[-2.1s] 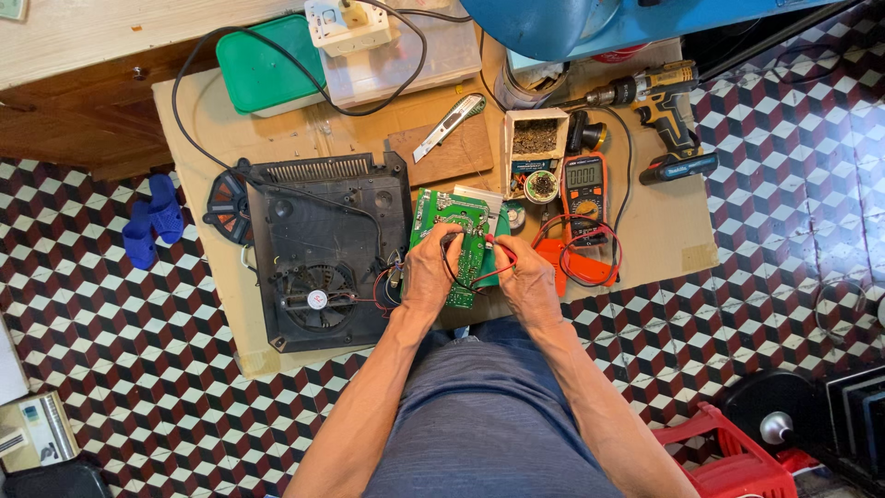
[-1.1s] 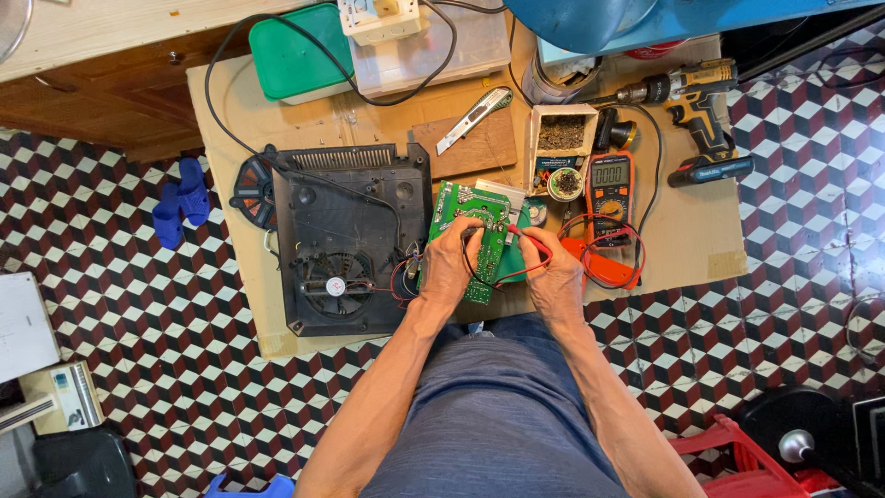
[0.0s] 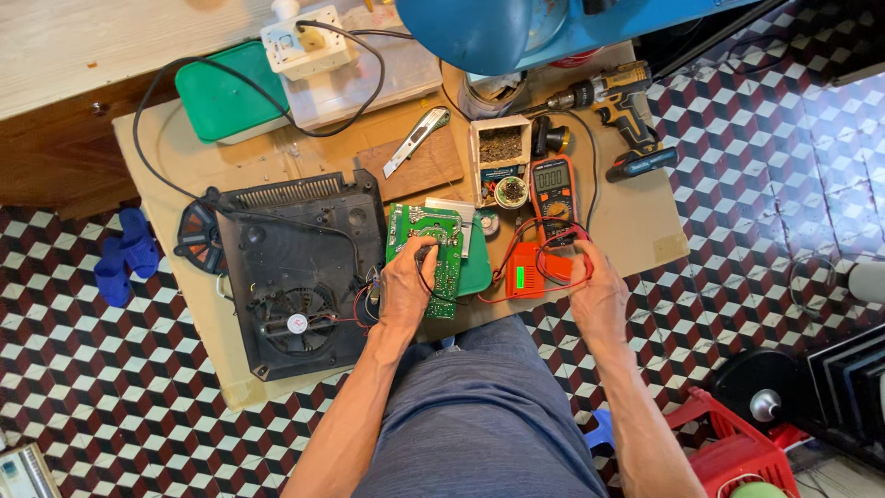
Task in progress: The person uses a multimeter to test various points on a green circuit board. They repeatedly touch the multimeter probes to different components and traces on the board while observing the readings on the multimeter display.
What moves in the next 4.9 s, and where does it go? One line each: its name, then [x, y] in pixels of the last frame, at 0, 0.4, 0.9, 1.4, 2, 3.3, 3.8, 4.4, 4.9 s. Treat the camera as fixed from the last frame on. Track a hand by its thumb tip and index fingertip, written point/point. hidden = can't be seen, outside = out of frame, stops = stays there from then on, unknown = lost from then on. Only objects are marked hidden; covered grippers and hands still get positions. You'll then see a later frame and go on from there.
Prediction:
red multimeter probe: [582, 238] [596, 231] [596, 214] [565, 210] [551, 205] [544, 226] [508, 262] [479, 251] [477, 250]
right hand: [579, 260]/[578, 239] [600, 249]/[591, 221] [579, 216]/[581, 221] [553, 209]/[558, 220] [549, 216]/[560, 217] [551, 234]/[545, 224] [497, 275]/[504, 253] [471, 254]/[470, 241] [468, 253]/[468, 241]

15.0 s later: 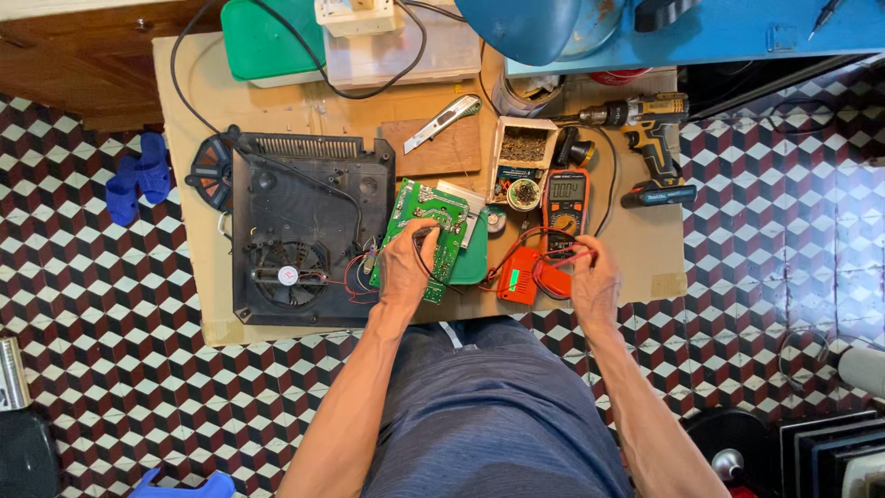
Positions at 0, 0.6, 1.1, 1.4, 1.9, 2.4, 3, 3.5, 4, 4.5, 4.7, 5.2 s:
red multimeter probe: [581, 249] [583, 230] [574, 232] [568, 234] [565, 249] [483, 249] [486, 249] [478, 249] [478, 250] [485, 240] stops
right hand: [581, 247]/[578, 243] [568, 226]/[567, 236] [566, 221]/[563, 230] [566, 220]/[563, 229] [566, 232]/[560, 228] [474, 251]/[471, 237] [476, 250]/[473, 239] [472, 251]/[470, 239] [470, 250]/[469, 238] [478, 241]/[476, 232] stops

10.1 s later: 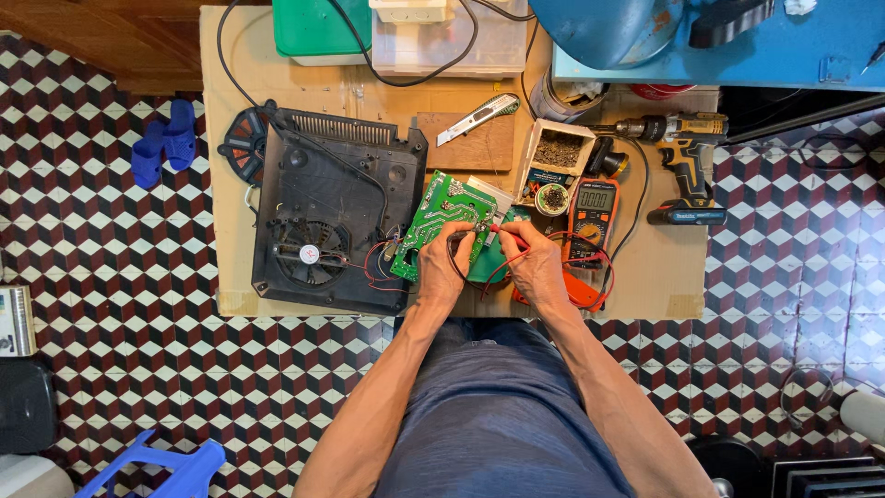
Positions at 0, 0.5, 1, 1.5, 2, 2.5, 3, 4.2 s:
red multimeter probe: [513, 237] [513, 237] [508, 240] [502, 238] [501, 252] [496, 255] stops
black multimeter probe: [456, 238] [459, 236] [462, 236] [460, 241] [426, 241] [428, 235] [430, 234] [438, 237]
left hand: [471, 234]/[467, 226] [473, 233]/[469, 224] [474, 234]/[471, 225] [469, 241]/[467, 230] [440, 239]/[437, 225] [441, 234]/[440, 221] [446, 234]/[445, 219] [451, 238]/[451, 225]
right hand: [502, 234]/[500, 229] [502, 235]/[500, 231] [500, 237]/[498, 231] [495, 236]/[495, 229] [494, 249]/[496, 243] [488, 253]/[493, 244] stops

